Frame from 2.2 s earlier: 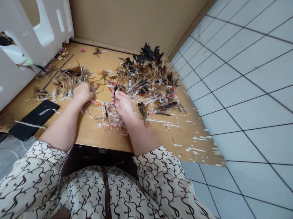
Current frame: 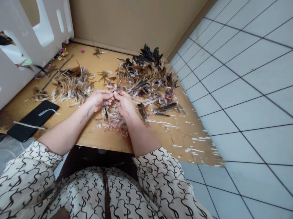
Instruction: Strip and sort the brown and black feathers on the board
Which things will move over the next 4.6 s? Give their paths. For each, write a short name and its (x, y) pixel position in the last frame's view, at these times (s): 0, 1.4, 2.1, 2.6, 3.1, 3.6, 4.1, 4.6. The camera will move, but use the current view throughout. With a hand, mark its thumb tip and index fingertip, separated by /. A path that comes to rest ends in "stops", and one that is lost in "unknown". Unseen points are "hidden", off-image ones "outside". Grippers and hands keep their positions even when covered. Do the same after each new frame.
small brown feather bunch: (115, 89) (114, 89) (102, 80) (102, 82) (104, 84) (110, 89) (113, 92) (114, 93)
thin white strip: hidden hidden (101, 103) (101, 102) (104, 94) (109, 93) hidden hidden
left hand: (114, 96)/(113, 95) (115, 95)/(112, 96) (102, 86)/(99, 86) (104, 87)/(101, 89) (104, 87)/(100, 88) (108, 91)/(105, 91) (113, 98)/(109, 97) (112, 99)/(110, 97)
right hand: (111, 91)/(115, 93) (110, 90)/(114, 93) (103, 103)/(102, 104) (105, 102)/(103, 102) (107, 97)/(107, 99) (110, 94)/(112, 92) (109, 94)/(111, 94) (108, 95)/(110, 97)

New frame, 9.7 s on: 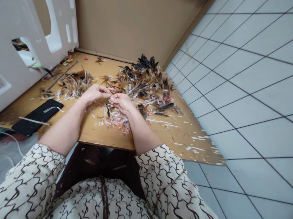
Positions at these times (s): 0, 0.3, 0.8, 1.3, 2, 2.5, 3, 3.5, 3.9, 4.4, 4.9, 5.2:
right hand: (107, 98)/(111, 98) (107, 100)/(110, 99) (107, 100)/(111, 99) (109, 100)/(112, 99) (110, 98)/(114, 97) (110, 98)/(114, 97) (108, 98)/(114, 96) (108, 98)/(115, 96) (111, 99)/(112, 98) (115, 98)/(113, 98) (116, 96)/(115, 97) (116, 96)/(116, 96)

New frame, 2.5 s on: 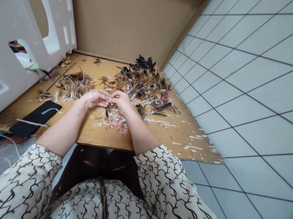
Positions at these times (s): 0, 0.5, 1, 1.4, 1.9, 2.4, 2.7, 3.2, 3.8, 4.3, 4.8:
small brown feather bunch: (109, 100) (109, 100) (109, 100) (108, 99) (109, 98) (109, 97) (110, 96) (106, 92) stops
left hand: (109, 99)/(109, 96) (109, 101)/(109, 96) (108, 101)/(109, 96) (108, 101)/(111, 96) (108, 100)/(111, 97) (110, 99)/(110, 97) (111, 98)/(111, 97) (104, 93)/(105, 91) (107, 93)/(105, 92) (111, 93)/(107, 93) (106, 93)/(105, 94)
right hand: (108, 99)/(112, 97) (106, 98)/(112, 97) (106, 98)/(112, 97) (109, 100)/(110, 99) (113, 99)/(111, 98) (114, 97)/(112, 97) (113, 96)/(113, 96) (114, 96)/(114, 97) (107, 91)/(109, 98) (107, 95)/(109, 100) (106, 99)/(106, 103)

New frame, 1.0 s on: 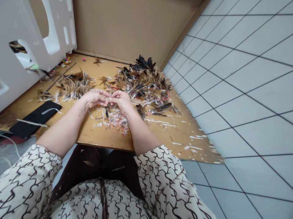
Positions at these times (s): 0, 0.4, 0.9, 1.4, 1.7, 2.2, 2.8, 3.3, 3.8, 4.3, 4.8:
small brown feather bunch: (109, 100) (109, 99) (110, 98) (109, 98) (110, 96) (106, 92) (109, 90) (109, 91) (108, 91) (108, 90) (107, 89)
left hand: (109, 101)/(109, 96) (108, 101)/(111, 96) (108, 100)/(111, 97) (111, 99)/(110, 97) (111, 98)/(111, 97) (104, 93)/(105, 91) (107, 93)/(106, 92) (111, 93)/(107, 93) (106, 94)/(105, 94) (108, 92)/(105, 91) (103, 88)/(101, 87)
right hand: (106, 98)/(113, 97) (109, 100)/(110, 99) (113, 99)/(111, 98) (114, 97)/(112, 97) (114, 96)/(113, 97) (114, 96)/(114, 97) (107, 92)/(109, 98) (107, 95)/(109, 100) (106, 99)/(106, 103) (103, 96)/(107, 101) (106, 94)/(110, 99)

